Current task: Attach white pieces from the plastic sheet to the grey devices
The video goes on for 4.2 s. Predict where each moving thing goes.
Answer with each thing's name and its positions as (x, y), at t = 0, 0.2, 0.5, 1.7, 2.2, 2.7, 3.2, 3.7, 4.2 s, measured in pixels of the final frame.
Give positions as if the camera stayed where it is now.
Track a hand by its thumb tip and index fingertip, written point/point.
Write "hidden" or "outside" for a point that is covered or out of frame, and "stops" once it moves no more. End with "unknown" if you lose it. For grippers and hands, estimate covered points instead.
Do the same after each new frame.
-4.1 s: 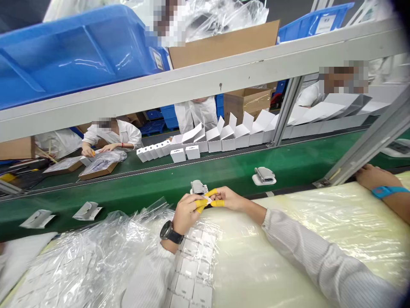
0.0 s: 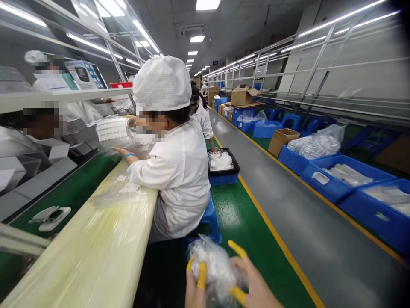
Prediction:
clear plastic bag: (213, 267) (226, 194) hidden hidden hidden hidden hidden hidden hidden
right hand: (231, 288)/(229, 246) (231, 198)/(235, 188) unknown

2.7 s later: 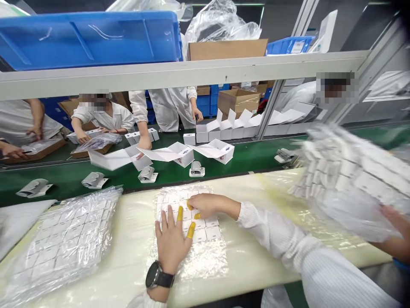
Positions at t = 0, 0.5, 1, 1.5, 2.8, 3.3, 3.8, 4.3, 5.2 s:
small white square piece: hidden (211, 211) (234, 205) (234, 168) (235, 164) hidden hidden hidden hidden
small white square piece: hidden hidden hidden hidden hidden hidden (201, 219) (217, 192) (231, 163)
right hand: (197, 219)/(193, 212) (265, 224)/(258, 225) (236, 214)/(233, 201) (236, 173)/(235, 168) (238, 165)/(236, 159) (217, 208)/(215, 207) (212, 226)/(211, 223) (219, 195)/(218, 192) (234, 167)/(235, 164)

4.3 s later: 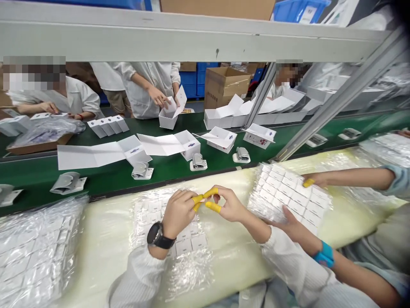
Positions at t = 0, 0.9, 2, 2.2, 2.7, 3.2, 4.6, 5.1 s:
small white square piece: (204, 199) (218, 158) hidden hidden hidden hidden hidden hidden
small white square piece: hidden hidden hidden hidden (180, 234) (201, 210) (220, 158) hidden
left hand: (197, 201)/(203, 201) (209, 161)/(210, 154) (198, 176)/(198, 175) (178, 214)/(178, 214) (166, 232)/(170, 231) (195, 217)/(199, 213) (213, 167)/(217, 156) (188, 196)/(190, 194)
right hand: (205, 204)/(205, 199) (222, 162)/(222, 159) (227, 187)/(226, 187) (195, 233)/(193, 230) (184, 240)/(180, 233) (206, 215)/(206, 210) (223, 159)/(222, 160) (223, 192)/(223, 190)

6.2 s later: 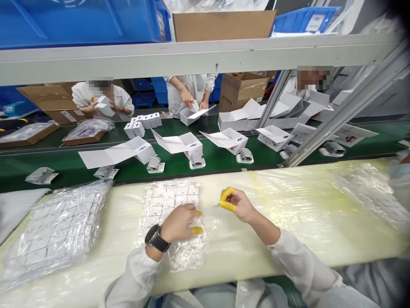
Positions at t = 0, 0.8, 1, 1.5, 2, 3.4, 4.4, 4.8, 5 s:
small white square piece: (217, 204) (222, 172) (221, 159) (223, 158) hidden hidden hidden hidden hidden
small white square piece: hidden hidden hidden hidden hidden (216, 188) (225, 158) (228, 159) hidden
left hand: (203, 228)/(204, 215) (218, 177)/(219, 177) (214, 167)/(215, 157) (218, 165)/(220, 158) (222, 164)/(225, 156) (212, 188)/(212, 190) (218, 166)/(222, 157) (222, 166)/(226, 158) (226, 167)/(229, 156)
right hand: (220, 205)/(223, 203) (224, 176)/(221, 170) (222, 164)/(222, 159) (225, 163)/(222, 158) (234, 158)/(233, 154) (219, 190)/(218, 185) (227, 163)/(229, 162) (231, 160)/(229, 160) (235, 160)/(234, 156)

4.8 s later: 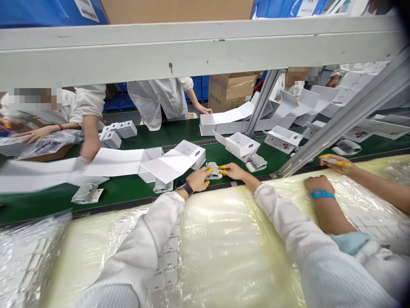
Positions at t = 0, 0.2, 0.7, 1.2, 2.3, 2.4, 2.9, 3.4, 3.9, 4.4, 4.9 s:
small white square piece: hidden hidden hidden (150, 270) (218, 183) (215, 178) (218, 174) hidden hidden hidden hidden
left hand: (208, 183)/(213, 171) (212, 184)/(217, 170) (147, 260)/(149, 261) (136, 271)/(136, 272) (204, 192)/(207, 183) (204, 188)/(207, 178) (209, 185)/(216, 175) (202, 195)/(205, 186) (139, 257)/(141, 255) (139, 258)/(133, 263) (139, 259)/(143, 252)
right hand: (219, 174)/(218, 172) (223, 172)/(223, 167) (164, 286)/(163, 283) (156, 273)/(151, 269) (219, 190)/(222, 187) (219, 184)/(221, 182) (221, 179)/(219, 175) (235, 182)/(237, 183) (155, 264)/(153, 256) (156, 262)/(154, 251) (154, 264)/(159, 252)

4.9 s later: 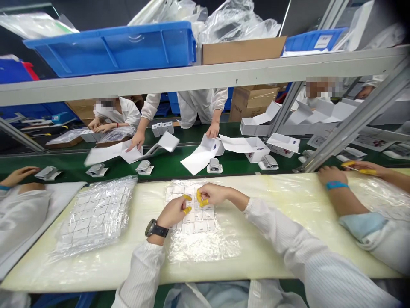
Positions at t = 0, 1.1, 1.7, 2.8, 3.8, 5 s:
small white square piece: (201, 200) (238, 165) (242, 165) hidden hidden hidden
small white square piece: hidden hidden hidden (188, 192) (202, 191) (216, 165)
left hand: (188, 208)/(189, 205) (230, 169)/(233, 160) (235, 170)/(242, 162) (188, 211)/(187, 197) (196, 191)/(198, 191) (208, 170)/(214, 162)
right hand: (202, 208)/(205, 201) (240, 170)/(244, 170) (245, 165)/(243, 162) (192, 196)/(188, 192) (203, 190)/(206, 188) (219, 169)/(217, 165)

